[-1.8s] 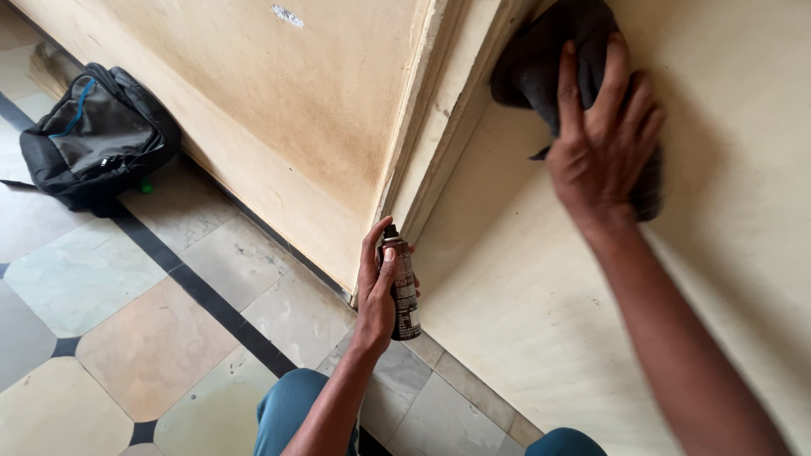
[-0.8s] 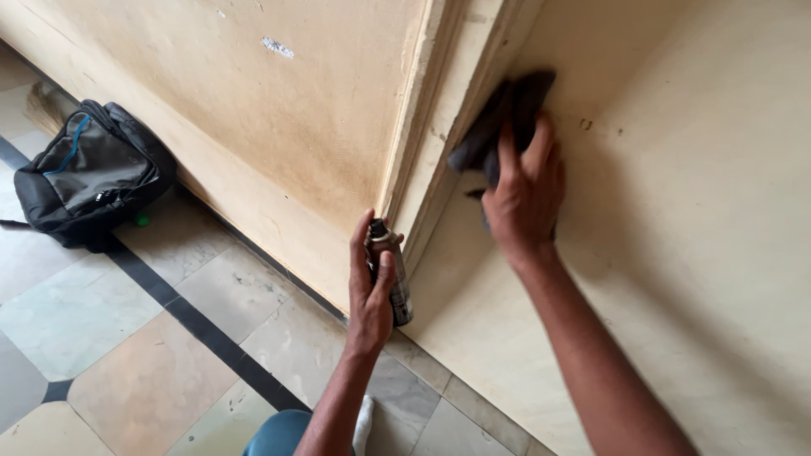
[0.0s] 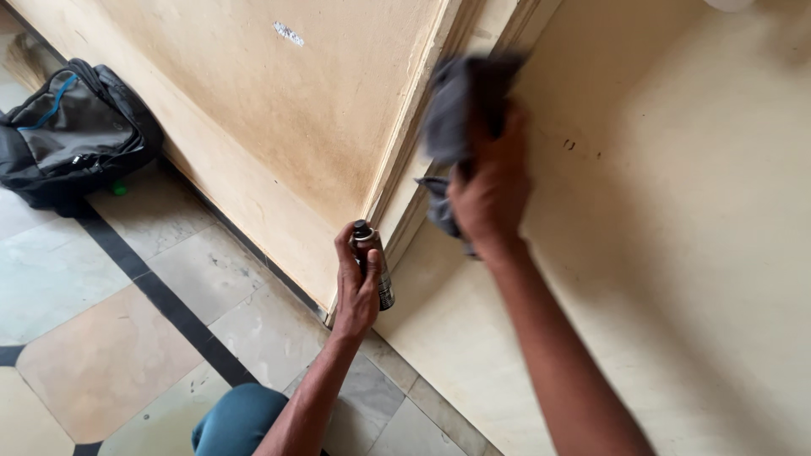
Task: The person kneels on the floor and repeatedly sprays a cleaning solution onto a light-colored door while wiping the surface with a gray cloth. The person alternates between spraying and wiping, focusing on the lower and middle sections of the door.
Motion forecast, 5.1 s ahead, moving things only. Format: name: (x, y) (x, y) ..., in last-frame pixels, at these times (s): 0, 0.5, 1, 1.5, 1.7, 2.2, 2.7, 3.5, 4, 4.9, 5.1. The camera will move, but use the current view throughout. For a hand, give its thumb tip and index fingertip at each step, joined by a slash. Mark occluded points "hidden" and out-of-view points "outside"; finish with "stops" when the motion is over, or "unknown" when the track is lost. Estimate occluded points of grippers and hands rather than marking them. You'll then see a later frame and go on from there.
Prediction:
dark aerosol spray can: (374, 266) (349, 257) (354, 248) (277, 252) (284, 245) (315, 255) (327, 263) (362, 268) (372, 275) (365, 269) (368, 266)
dark gray cloth: (463, 133) (419, 212) (424, 202) (455, 156) (420, 224) (447, 143) (399, 167) (411, 218) (410, 249) (405, 263) (436, 227)
left hand: (373, 250)/(360, 226) (356, 248)/(335, 225) (365, 244)/(347, 217) (285, 232)/(254, 220) (297, 228)/(263, 214) (315, 230)/(291, 213) (323, 236)/(307, 219) (364, 243)/(354, 225) (373, 248)/(368, 229) (367, 242)/(362, 222) (370, 243)/(365, 221)
right hand: (466, 132)/(478, 87) (446, 222)/(416, 172) (440, 218)/(426, 167) (473, 171)/(466, 125) (434, 228)/(424, 193) (454, 150)/(462, 105) (426, 176)/(406, 154) (432, 217)/(410, 194) (424, 270)/(404, 231) (423, 285)/(405, 245) (453, 242)/(447, 200)

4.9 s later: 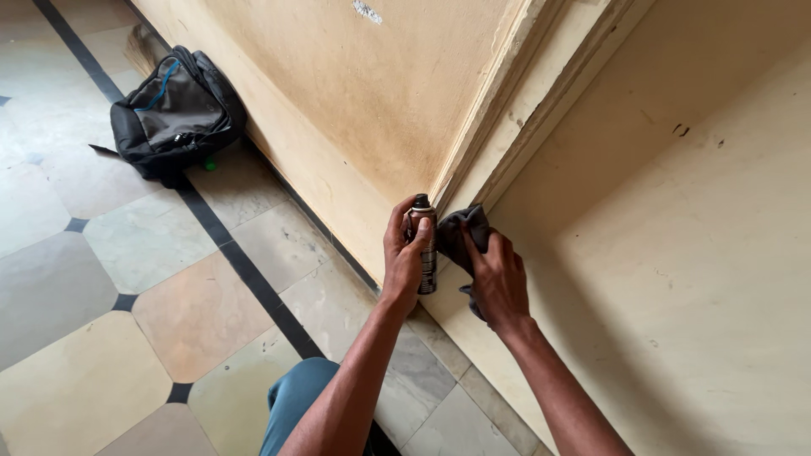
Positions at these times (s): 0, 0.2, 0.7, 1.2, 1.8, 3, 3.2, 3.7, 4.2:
dark gray cloth: (463, 243) (499, 207) (463, 236) (465, 220) (467, 204) (491, 222) (520, 179) (500, 228) (495, 199)
right hand: (480, 267)/(464, 225) (517, 224)/(514, 179) (478, 265)/(470, 219) (481, 231)/(476, 189) (478, 218)/(478, 173) (480, 217)/(518, 188) (507, 175)/(544, 154) (495, 225)/(524, 199) (487, 196)/(504, 172)

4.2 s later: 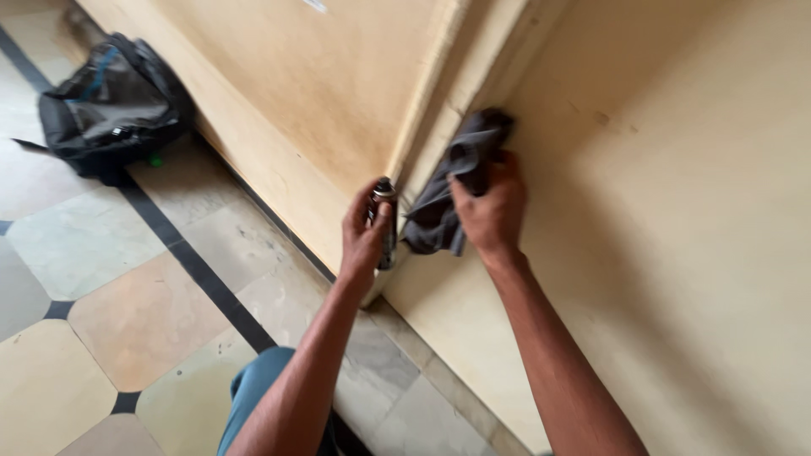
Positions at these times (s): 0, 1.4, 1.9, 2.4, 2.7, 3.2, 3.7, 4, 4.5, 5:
dark aerosol spray can: (384, 224) outside outside outside outside outside outside outside outside outside
dark gray cloth: (457, 180) outside outside outside outside outside outside outside outside (574, 53)
left hand: (387, 206)/(381, 185) outside outside outside outside outside outside unknown
right hand: (449, 177)/(466, 152) outside outside outside outside outside outside unknown

